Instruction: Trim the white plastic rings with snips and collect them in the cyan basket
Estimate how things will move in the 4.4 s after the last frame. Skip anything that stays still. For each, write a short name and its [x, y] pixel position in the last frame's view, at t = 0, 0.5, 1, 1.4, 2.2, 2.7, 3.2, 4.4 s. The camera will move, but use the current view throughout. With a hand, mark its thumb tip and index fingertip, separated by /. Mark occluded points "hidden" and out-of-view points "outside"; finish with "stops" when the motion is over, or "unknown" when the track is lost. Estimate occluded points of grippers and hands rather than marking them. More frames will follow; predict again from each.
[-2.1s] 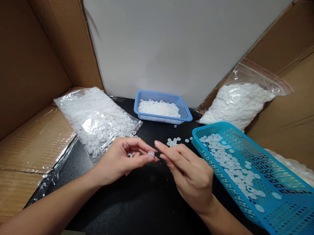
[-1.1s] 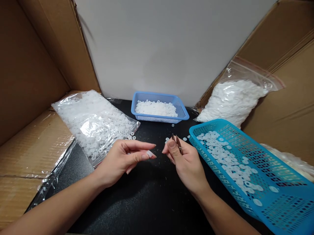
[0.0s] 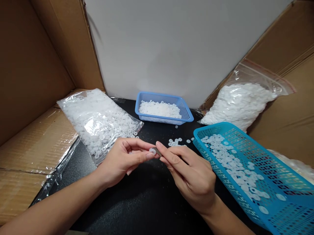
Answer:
small metal thread snips: [161, 154] [159, 154] [159, 157] [157, 158] [156, 160] [155, 160] [154, 160] [156, 158]
white plastic ring: [153, 151] [152, 151] [152, 153] [151, 155] [150, 156] [149, 156] [148, 157] [150, 155]
left hand: [156, 153]/[157, 151] [156, 153]/[158, 149] [158, 156]/[156, 154] [156, 157]/[154, 158] [155, 158]/[154, 160] [152, 162]/[152, 161] [153, 161]/[152, 162] [154, 158]/[153, 158]
right hand: [165, 156]/[156, 141] [166, 156]/[154, 144] [166, 158]/[153, 145] [165, 160]/[152, 147] [164, 161]/[154, 149] [162, 162]/[153, 151] [162, 162]/[153, 151] [163, 159]/[152, 147]

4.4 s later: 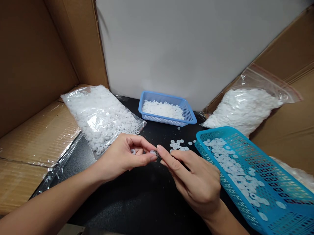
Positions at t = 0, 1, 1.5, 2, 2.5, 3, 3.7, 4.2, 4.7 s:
small metal thread snips: [160, 157] [183, 149] [174, 149] [173, 147] [171, 148] [175, 143] [177, 156] [172, 149] [164, 149]
white plastic ring: [154, 153] [155, 153] [160, 153] [164, 151] [159, 152] [156, 150] [158, 154] [153, 146] [154, 146]
left hand: [158, 157]/[156, 157] [161, 156]/[158, 153] [161, 155]/[159, 151] [157, 139]/[166, 144] [163, 153]/[162, 155] [162, 151]/[155, 151] [165, 163]/[154, 158] [159, 146]/[157, 145] [160, 148]/[158, 145]
right hand: [166, 158]/[156, 146] [171, 144]/[168, 147] [157, 155]/[157, 155] [164, 150]/[156, 152] [159, 149]/[160, 160] [173, 142]/[160, 150] [157, 155]/[156, 156] [172, 154]/[170, 128] [169, 153]/[160, 137]

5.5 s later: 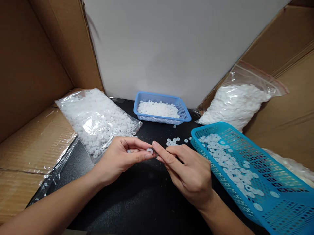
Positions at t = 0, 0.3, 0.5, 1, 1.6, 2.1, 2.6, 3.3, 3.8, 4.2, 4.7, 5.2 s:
small metal thread snips: [158, 154] [158, 155] [170, 148] [174, 146] [172, 152] [160, 146] [158, 149] [157, 153] [155, 156] [154, 158] [155, 159] [174, 152]
white plastic ring: [150, 151] [150, 152] [151, 153] [154, 160] [154, 155] [148, 146] [149, 147] [149, 151] [148, 153] [148, 155] [147, 155] [148, 152]
small bunch of white plastic rings: [130, 151] [130, 152] [130, 153] [135, 157] hidden hidden hidden [129, 151] [128, 152] [128, 153] [129, 154] [128, 151]
left hand: [156, 155]/[154, 150] [156, 155]/[155, 151] [156, 157]/[156, 151] [158, 164]/[159, 161] [155, 152]/[154, 157] [153, 145]/[150, 144] [153, 147]/[154, 145] [155, 153]/[155, 150] [154, 155]/[154, 152] [154, 158]/[153, 155] [151, 160]/[151, 158] [152, 156]/[154, 151]
right hand: [162, 154]/[153, 143] [162, 155]/[152, 144] [168, 144]/[159, 131] [164, 142]/[156, 142] [154, 151]/[154, 156] [163, 151]/[157, 132] [163, 153]/[154, 138] [164, 155]/[152, 144] [163, 156]/[149, 143] [161, 159]/[149, 146] [163, 158]/[151, 148] [165, 150]/[162, 141]

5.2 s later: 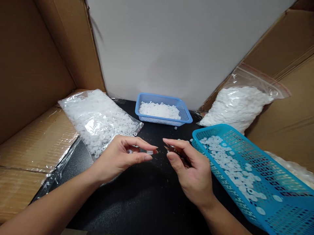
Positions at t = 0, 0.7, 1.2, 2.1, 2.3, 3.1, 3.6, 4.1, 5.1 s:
small metal thread snips: [176, 153] [171, 160] [157, 152] [158, 154] [158, 155] [176, 151] [169, 159] [169, 146] [157, 153]
left hand: [153, 156]/[156, 152] [159, 157]/[158, 154] [154, 150]/[152, 149] [157, 156]/[155, 153] [157, 155]/[156, 153] [156, 157]/[155, 152] [158, 160]/[156, 153] [155, 150]/[156, 148] [155, 152]/[155, 149]
right hand: [167, 151]/[164, 142] [155, 158]/[156, 155] [162, 157]/[155, 143] [162, 156]/[153, 144] [164, 155]/[155, 144] [165, 145]/[164, 148] [153, 156]/[156, 158] [169, 150]/[162, 132] [163, 155]/[151, 141]

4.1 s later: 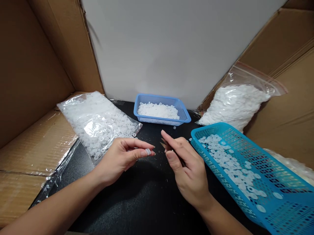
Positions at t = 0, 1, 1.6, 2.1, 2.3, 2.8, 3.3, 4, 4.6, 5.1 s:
small metal thread snips: [167, 146] [155, 154] [167, 137] [144, 154] [152, 150] [171, 155] [173, 148] [171, 156] [170, 152] [169, 150]
white plastic ring: [148, 151] [148, 151] [138, 135] hidden hidden hidden hidden hidden hidden hidden
white plastic ring: hidden hidden hidden [135, 156] [142, 150] [150, 150] [149, 150] [150, 149] stops
left hand: [153, 151]/[154, 149] [153, 153]/[153, 150] [143, 135]/[144, 131] [118, 120]/[121, 123] [130, 127]/[134, 129] [153, 149]/[153, 154] [153, 154]/[150, 148] [152, 149]/[152, 141] [153, 153]/[152, 149] [154, 153]/[157, 146]
right hand: [167, 150]/[159, 132] [161, 155]/[149, 142] [163, 139]/[159, 134] [134, 158]/[136, 156] [141, 152]/[142, 143] [152, 151]/[161, 132] [157, 143]/[156, 155] [151, 152]/[151, 151] [151, 150]/[152, 152] [152, 148]/[153, 154]

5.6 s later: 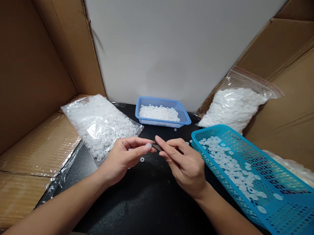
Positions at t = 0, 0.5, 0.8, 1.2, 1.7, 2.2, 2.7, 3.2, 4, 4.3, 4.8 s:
small metal thread snips: [158, 147] [156, 148] [156, 149] [156, 150] [156, 152] [156, 154] [156, 155] [156, 155] [155, 157] [165, 154] [171, 135]
white plastic ring: [149, 146] [148, 147] [148, 148] [149, 149] [149, 150] [149, 151] [149, 152] [149, 152] [149, 153] stops
left hand: [153, 145]/[154, 144] [154, 147]/[154, 147] [155, 149]/[152, 148] [155, 150]/[151, 150] [155, 151]/[152, 151] [156, 153]/[153, 152] [156, 153]/[153, 154] [156, 155]/[154, 155] [156, 156]/[153, 155] [155, 155]/[153, 155] [154, 157]/[158, 152]
right hand: [163, 150]/[153, 135] [162, 151]/[151, 139] [161, 152]/[151, 141] [162, 153]/[151, 143] [160, 154]/[152, 143] [161, 154]/[152, 145] [161, 155]/[153, 146] [161, 155]/[153, 146] [162, 156]/[150, 144] [164, 156]/[152, 148] [172, 138]/[166, 126]

